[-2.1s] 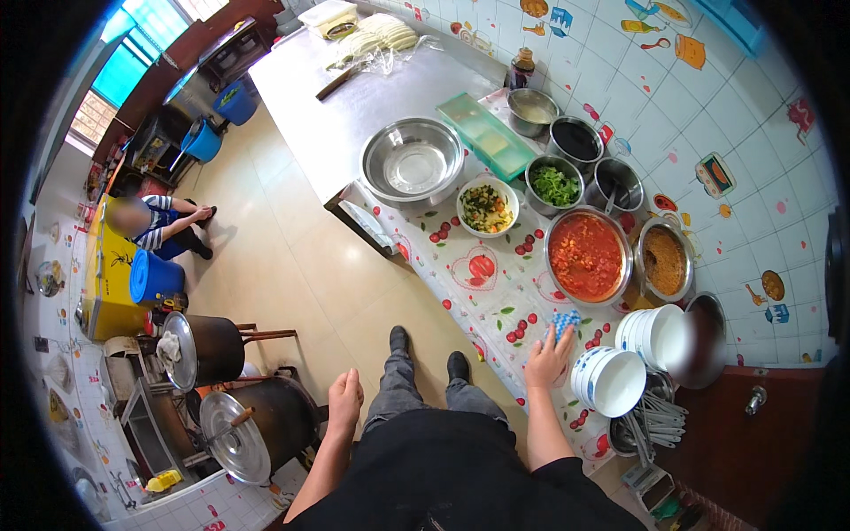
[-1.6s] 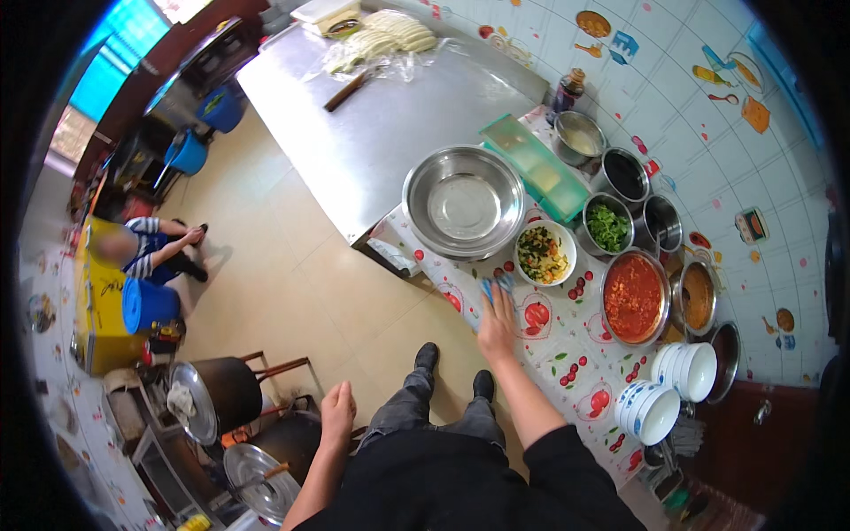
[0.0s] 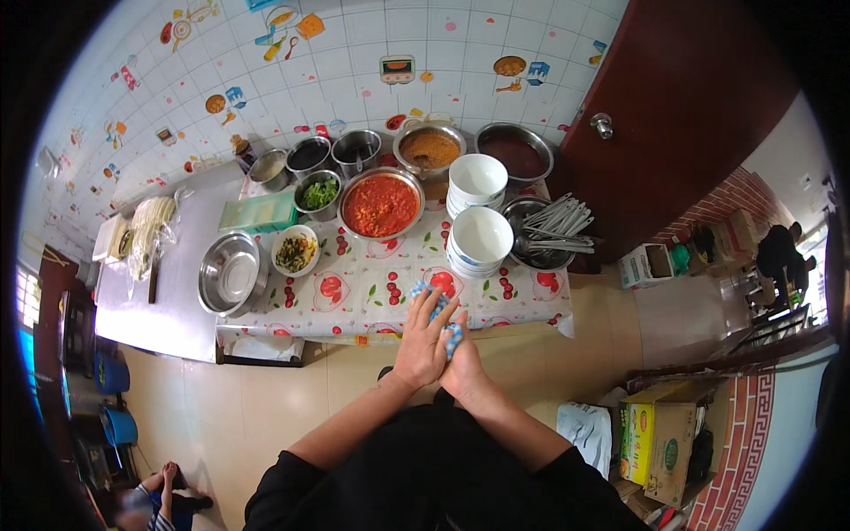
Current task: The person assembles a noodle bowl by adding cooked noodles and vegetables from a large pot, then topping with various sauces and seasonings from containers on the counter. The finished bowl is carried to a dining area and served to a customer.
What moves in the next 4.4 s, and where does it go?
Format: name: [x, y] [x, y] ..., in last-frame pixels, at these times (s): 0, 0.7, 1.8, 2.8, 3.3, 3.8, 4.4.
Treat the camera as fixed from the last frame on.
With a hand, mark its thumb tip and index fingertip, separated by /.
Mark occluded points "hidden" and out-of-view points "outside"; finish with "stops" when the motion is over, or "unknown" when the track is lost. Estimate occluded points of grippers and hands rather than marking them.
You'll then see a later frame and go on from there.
blue and white patterned cloth: [440, 319] [423, 305] [436, 291] [444, 359] [439, 364] [434, 369] [429, 381]
white bowl of chopped vegetables: [295, 251] [295, 251] [295, 251] [295, 251] [311, 247] [317, 241] [325, 250]
left hand: [452, 332]/[454, 302] [423, 286]/[425, 279] [413, 268]/[458, 276] [299, 287]/[303, 288] [302, 273]/[297, 268] [292, 236]/[282, 237] [278, 216]/[258, 226]
right hand: [462, 313]/[431, 307] [435, 314]/[445, 288] [433, 301]/[429, 283] [453, 338]/[449, 335] unknown

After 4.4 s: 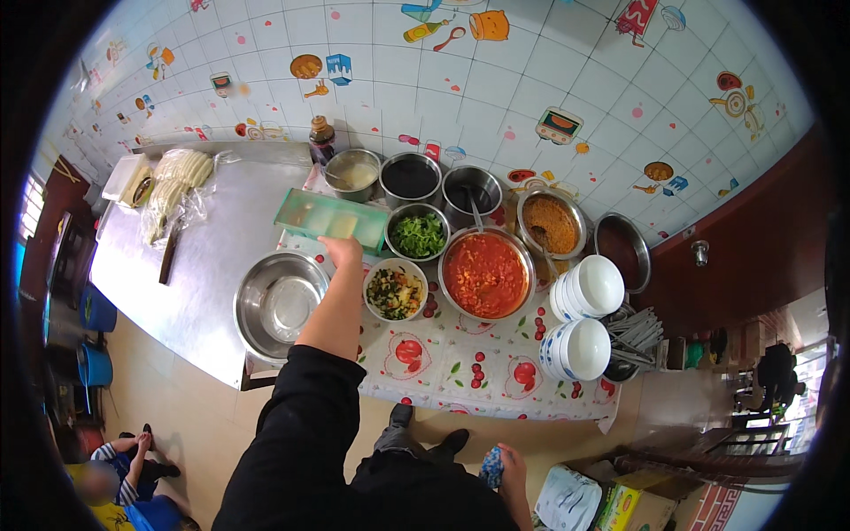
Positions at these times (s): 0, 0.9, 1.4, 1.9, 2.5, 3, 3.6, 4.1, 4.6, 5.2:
blue and white patterned cloth: [491, 467] [483, 446] [492, 426] [475, 462] [512, 401] [513, 377] stops
left hand: [346, 234]/[316, 238] [363, 299]/[375, 303] [436, 407]/[437, 408] [475, 468]/[465, 467] [453, 473]/[446, 466] [474, 474]/[469, 473] [454, 491]/[430, 471] [490, 504]/[477, 504] outside [389, 522]/[401, 518]
right hand: [503, 451]/[498, 446] [500, 436]/[496, 428] [513, 422]/[507, 414] [489, 458]/[482, 445] [517, 420]/[521, 402] [481, 456]/[471, 458] [441, 481]/[407, 474] [447, 485]/[418, 477] [418, 524]/[399, 508] outside

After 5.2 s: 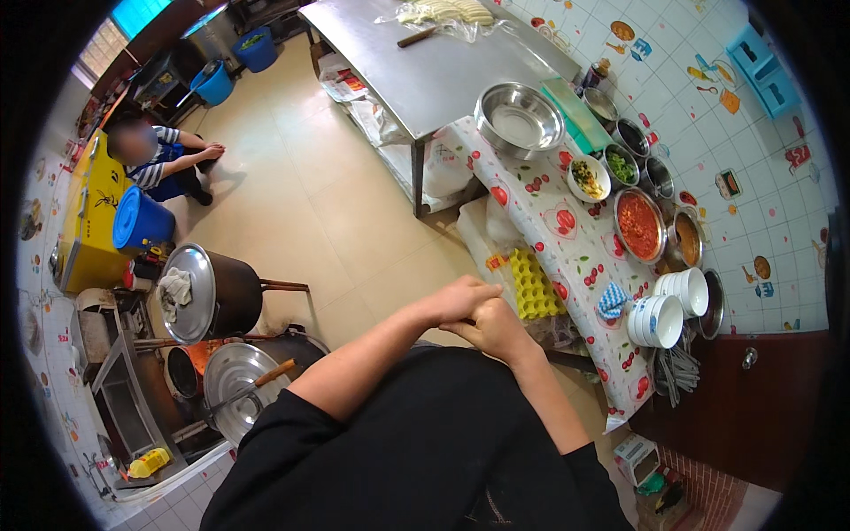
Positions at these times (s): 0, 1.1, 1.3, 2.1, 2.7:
left hand: [499, 286]/[496, 302] [428, 321]/[421, 333] [432, 334]/[423, 340] [412, 344]/[409, 339] [399, 342]/[397, 341]
right hand: [448, 327]/[456, 317] [490, 297]/[499, 306] [521, 335]/[527, 337] [504, 333]/[502, 331] [492, 324]/[493, 321]

